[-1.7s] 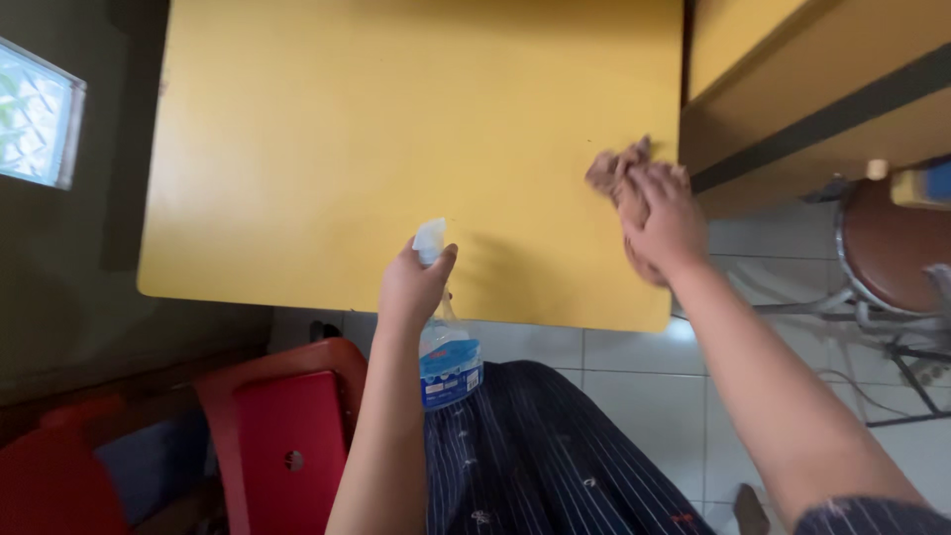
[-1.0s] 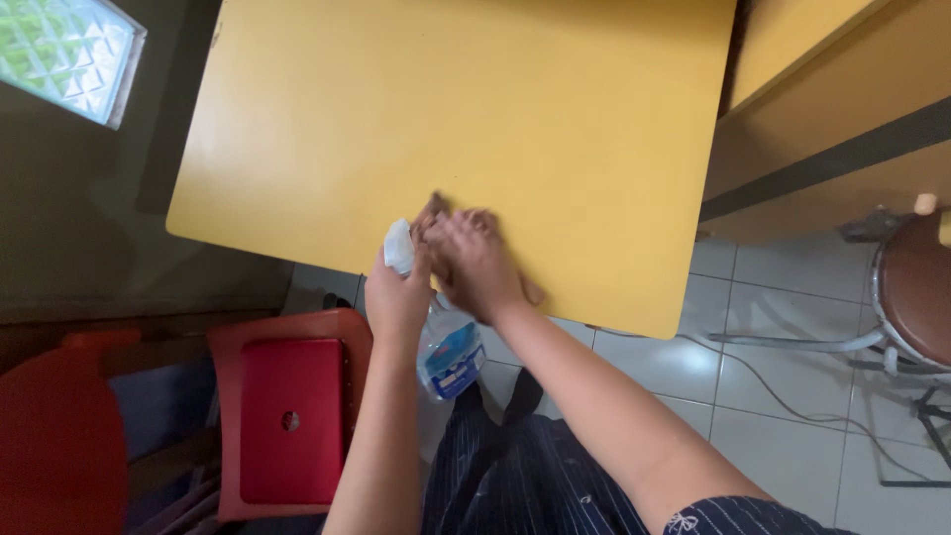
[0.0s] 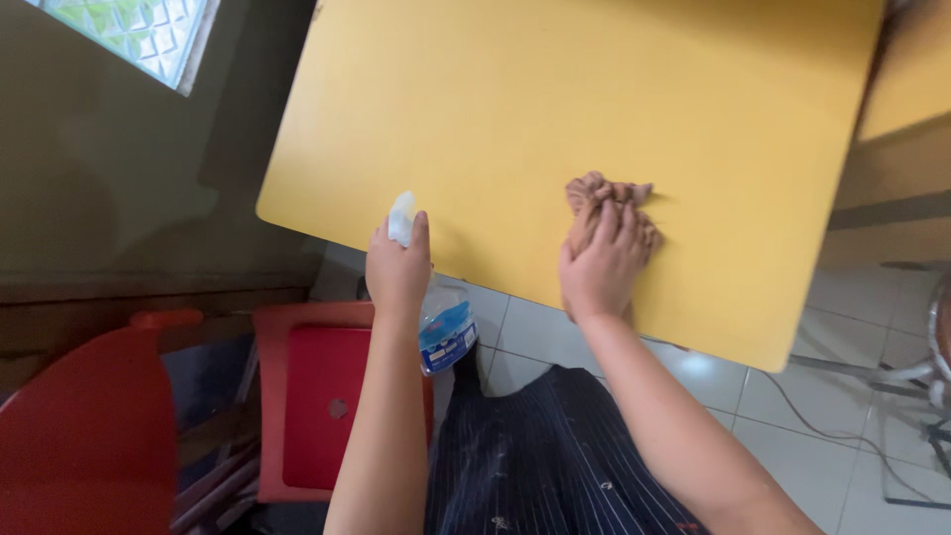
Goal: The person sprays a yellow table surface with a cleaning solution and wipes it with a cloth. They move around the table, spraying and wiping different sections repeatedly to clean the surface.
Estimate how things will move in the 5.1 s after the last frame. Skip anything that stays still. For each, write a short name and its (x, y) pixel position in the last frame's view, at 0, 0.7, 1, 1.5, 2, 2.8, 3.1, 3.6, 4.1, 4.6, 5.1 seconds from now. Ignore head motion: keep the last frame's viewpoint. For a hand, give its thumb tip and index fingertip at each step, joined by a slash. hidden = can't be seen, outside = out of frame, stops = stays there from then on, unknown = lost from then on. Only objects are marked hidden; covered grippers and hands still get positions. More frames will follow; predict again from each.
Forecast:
clear spray bottle with blue label: (440, 308) (271, 273) (297, 285) (489, 314) (658, 324) (648, 200) (553, 159) (391, 139) (332, 126) (294, 95) (289, 157)
brown cloth: (597, 213) (275, 148) (339, 215) (736, 248) (774, 293) (823, 72) (661, 39) outside (376, 66) outside (312, 73)
left hand: (422, 216)/(413, 224) (227, 192)/(224, 205) (270, 196)/(266, 213) (519, 222)/(493, 231) (715, 231)/(673, 231) (691, 100)/(655, 134) (574, 56)/(557, 91) (380, 40)/(388, 74) (321, 27)/(337, 64) outside/(292, 47) (249, 56)/(279, 103)
right hand: (572, 237)/(610, 200) (275, 188)/(267, 133) (350, 252)/(329, 215) (717, 254)/(749, 227) (761, 313)/(791, 268) (795, 89)/(844, 43) (647, 63)/(678, 14) (415, 24)/outside (372, 98)/(349, 71) outside (314, 111)/(294, 72)

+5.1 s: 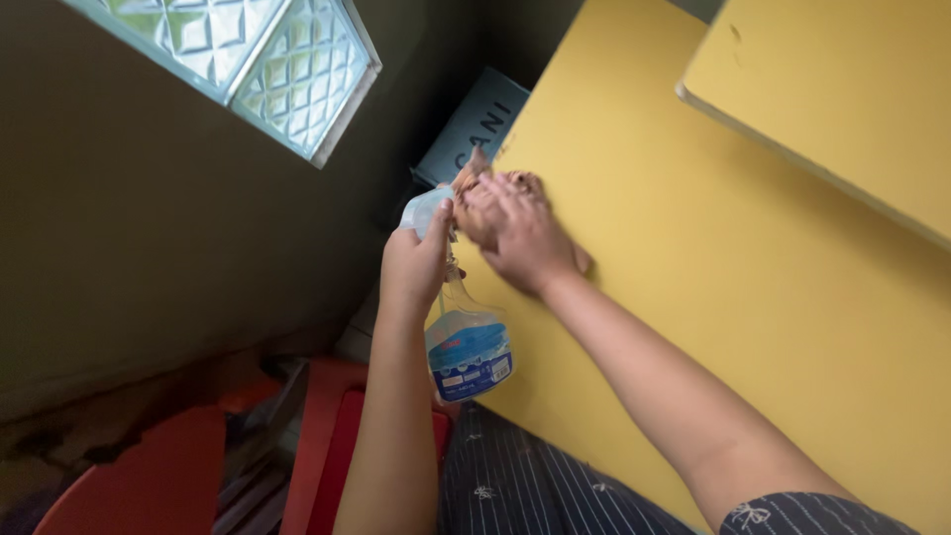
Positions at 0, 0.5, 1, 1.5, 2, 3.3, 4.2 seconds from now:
clear spray bottle with blue label: (461, 314) (548, 490) outside outside outside (461, 488) outside
brown cloth: (487, 199) (673, 391) outside (552, 437) (730, 505) (485, 319) outside
left hand: (447, 201)/(455, 242) (573, 380)/(559, 398) (647, 506)/(616, 506) (509, 504)/(496, 480) outside/(570, 521) (443, 407)/(446, 404) (707, 474)/(675, 447)
right hand: (478, 238)/(469, 195) (660, 410)/(660, 384) outside (531, 463)/(541, 436) (732, 515)/(759, 489) (473, 351)/(483, 303) outside/(929, 528)

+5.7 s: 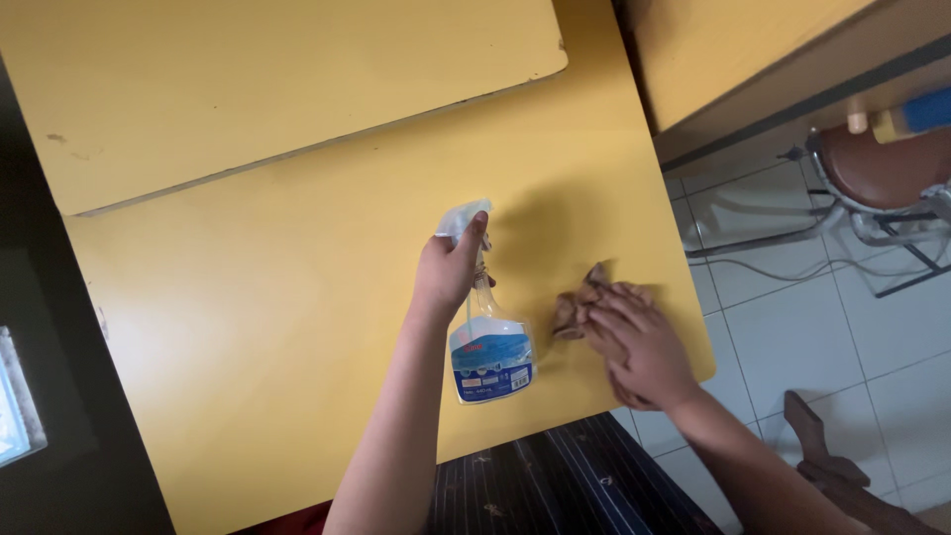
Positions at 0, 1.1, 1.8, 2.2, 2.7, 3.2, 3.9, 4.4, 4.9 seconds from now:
clear spray bottle with blue label: (484, 318) (280, 388) (106, 450) (87, 443) (80, 439) (97, 455) outside outside outside
brown cloth: (597, 320) (293, 175) (171, 294) (111, 145) (79, 326) (90, 210) (214, 488) (596, 322) (499, 377)
left hand: (482, 216)/(484, 248) (209, 308)/(250, 312) (9, 388)/(56, 371) outside/(54, 369) outside/(24, 375) outside/(53, 391) outside/(118, 505) (361, 481)/(376, 457) (341, 511)/(357, 489)
right hand: (599, 343)/(589, 308) (283, 171)/(285, 123) (195, 312)/(154, 282) (107, 155)/(96, 106) (100, 349)/(54, 323) (94, 230)/(70, 187) (219, 505)/(180, 484) (592, 334)/(601, 300) (496, 409)/(499, 372)

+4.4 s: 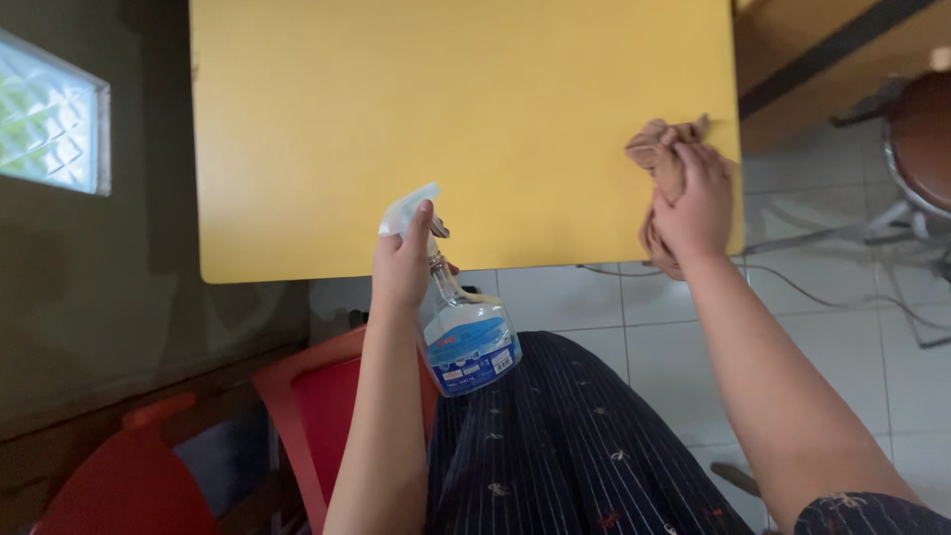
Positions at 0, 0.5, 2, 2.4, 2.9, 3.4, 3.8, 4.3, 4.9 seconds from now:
clear spray bottle with blue label: (456, 306) (436, 326) (388, 245) (345, 213) (328, 171) (365, 125) (373, 118) (311, 166) (190, 305)
brown cloth: (667, 172) (560, 196) (612, 162) (425, 134) (395, 61) (497, 92) (569, 26) (325, 45) (258, 235)
left hand: (425, 201)/(435, 210) (398, 226)/(410, 234) (369, 148)/(380, 181) (308, 120)/(328, 142) (303, 76)/(326, 108) (352, 25)/(363, 69) (355, 27)/(369, 70) (282, 77)/(304, 111) (117, 231)/(161, 251)
right hand: (659, 187)/(680, 146) (547, 229)/(561, 189) (605, 183)/(615, 143) (430, 149)/(420, 121) (394, 69)/(393, 47) (501, 103)/(502, 75) outside (321, 50)/(325, 33) (263, 242)/(254, 241)

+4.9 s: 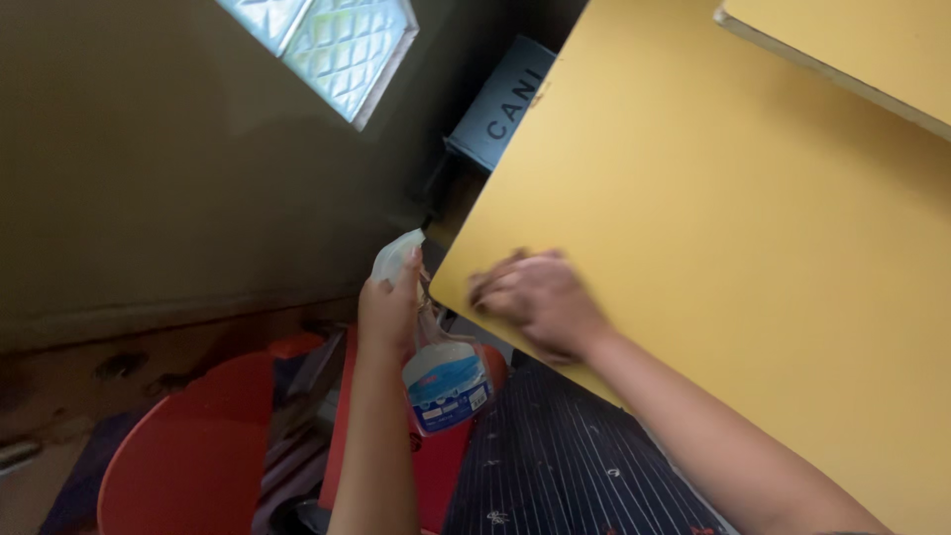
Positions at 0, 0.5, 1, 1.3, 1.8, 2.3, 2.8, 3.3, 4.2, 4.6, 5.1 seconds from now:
clear spray bottle with blue label: (437, 346) (421, 333) (484, 252) (513, 224) (581, 229) (621, 282) (621, 293) (774, 353) (879, 373) outside outside
brown cloth: (508, 294) (439, 264) (552, 33) outside (774, 94) (938, 329) (661, 337) outside outside outside outside
left hand: (413, 251)/(422, 270) (390, 245)/(402, 262) (475, 156)/(484, 180) (505, 127)/(515, 148) (593, 124)/(585, 158) (662, 180)/(635, 214) (673, 193)/(638, 219) (869, 278)/(808, 284) outside/(925, 288) outside outside
right hand: (511, 305)/(500, 296) (452, 275)/(430, 242) (553, 38)/outside outside (770, 102)/(781, 65) (917, 335)/(937, 306) (650, 356)/(651, 308) outside outside outside outside

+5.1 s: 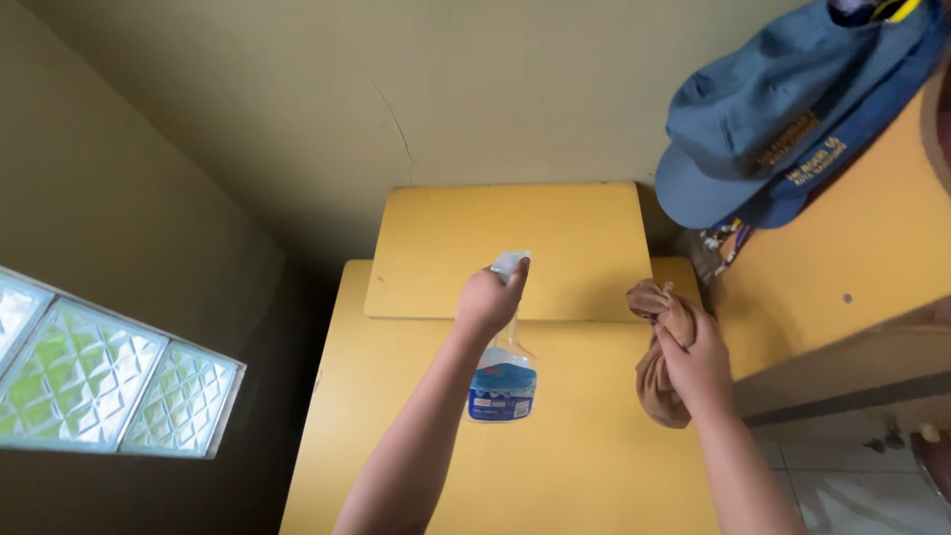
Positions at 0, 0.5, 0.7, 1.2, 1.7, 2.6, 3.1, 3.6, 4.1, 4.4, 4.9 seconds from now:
clear spray bottle with blue label: (504, 349) (451, 331) (517, 372) (497, 341) (401, 346) (397, 354) (396, 352) (386, 344) (376, 336) (349, 332) (347, 326)
brown cloth: (663, 342) (654, 326) (650, 323) (652, 323) (623, 302) (540, 286) (450, 242) (527, 210) (407, 253) (435, 223) (376, 304)
left hand: (525, 263)/(506, 296) (458, 245)/(446, 276) (540, 286)/(519, 295) (529, 257)/(509, 278) (387, 273)/(380, 278) (384, 283)/(379, 302) (385, 278)/(376, 299) (381, 262)/(369, 284) (373, 254)/(360, 267) (348, 259)/(348, 268) (342, 259)/(333, 270)
right hand: (659, 325)/(675, 298) (652, 310)/(670, 283) (647, 309)/(668, 283) (648, 305)/(672, 282) (617, 293)/(638, 268) (534, 292)/(536, 275) (440, 250)/(443, 223) (514, 212)/(527, 186) (404, 273)/(392, 235) (427, 231)/(430, 203) (361, 323)/(356, 297)

